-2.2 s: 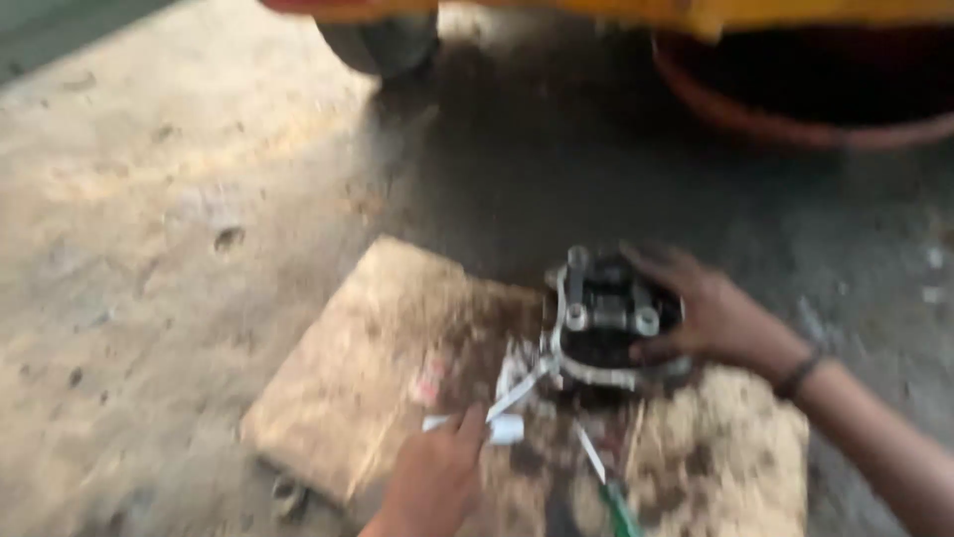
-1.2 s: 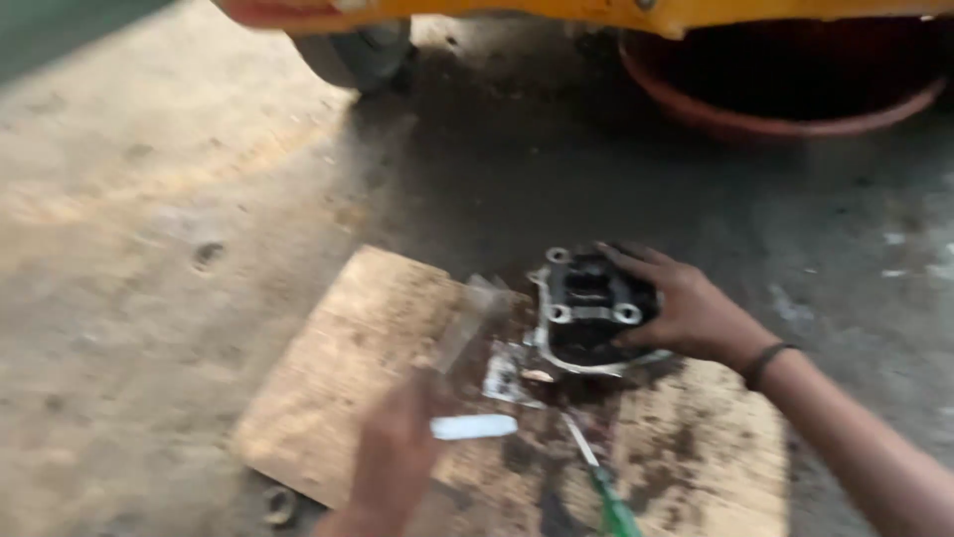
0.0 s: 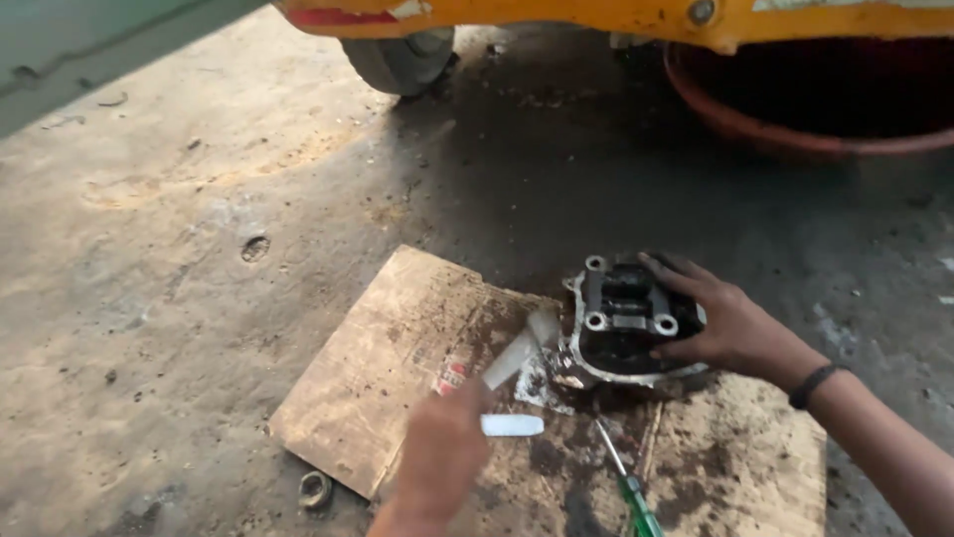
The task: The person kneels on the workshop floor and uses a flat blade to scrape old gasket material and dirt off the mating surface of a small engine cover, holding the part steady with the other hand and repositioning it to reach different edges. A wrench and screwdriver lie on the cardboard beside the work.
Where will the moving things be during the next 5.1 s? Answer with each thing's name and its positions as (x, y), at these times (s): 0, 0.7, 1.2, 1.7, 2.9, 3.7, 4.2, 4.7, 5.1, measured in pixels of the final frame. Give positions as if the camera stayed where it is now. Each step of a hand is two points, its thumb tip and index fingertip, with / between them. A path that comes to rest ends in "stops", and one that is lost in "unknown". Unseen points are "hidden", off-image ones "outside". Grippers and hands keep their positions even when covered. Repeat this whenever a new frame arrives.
silver open-end wrench: (501, 368) (502, 386) (497, 326) (518, 366) (514, 394) (550, 408) (529, 387) (527, 378) (526, 370)
black metal engine cover: (634, 328) (636, 340) (630, 321) (635, 332) (623, 349) (647, 345) (646, 355) (636, 343) (634, 335)
left hand: (471, 411)/(481, 403) (475, 433)/(480, 421) (488, 384)/(486, 380) (506, 424)/(502, 407) (508, 450)/(506, 428) (539, 436)/(525, 427) (515, 419)/(496, 409) unknown
right hand: (653, 358)/(644, 255) (656, 361)/(643, 257) (656, 357)/(648, 258) (658, 363)/(647, 258) (652, 367)/(640, 268) (661, 373)/(650, 270) (659, 373)/(650, 272) (669, 372)/(664, 273) (662, 371)/(648, 272)

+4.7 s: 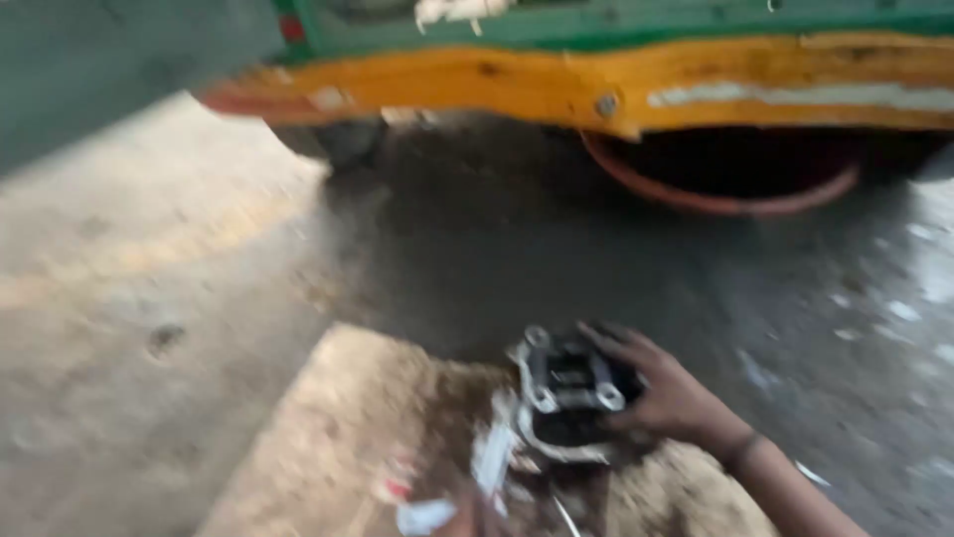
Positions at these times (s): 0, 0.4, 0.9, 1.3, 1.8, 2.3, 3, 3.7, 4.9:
silver open-end wrench: (480, 443) (478, 435) (513, 454) (507, 440) (465, 484) (518, 482) (503, 482) (526, 482) (533, 491)
right hand: (613, 427)/(598, 327) (607, 426)/(583, 328) (605, 422)/(579, 323) (597, 420)/(575, 321) (597, 427)/(571, 329) (593, 418)/(573, 322) (596, 417)/(573, 322) (593, 409)/(573, 316) (597, 406)/(578, 311)

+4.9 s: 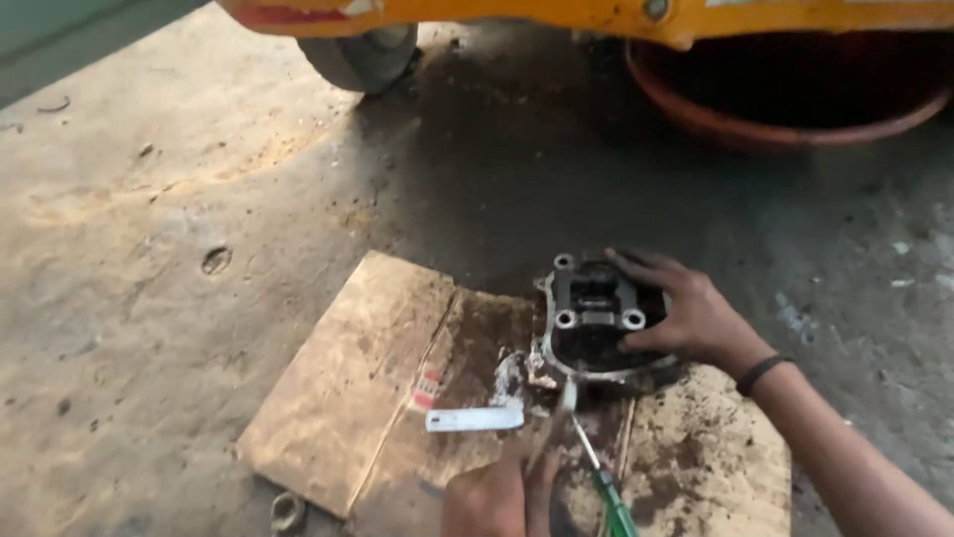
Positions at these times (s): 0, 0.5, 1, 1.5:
silver open-end wrench: (553, 430) (550, 428) (543, 413) (506, 381)
left hand: (545, 471)/(526, 460) (552, 471)/(529, 444) (528, 454)/(513, 427) (499, 427)/(489, 413)

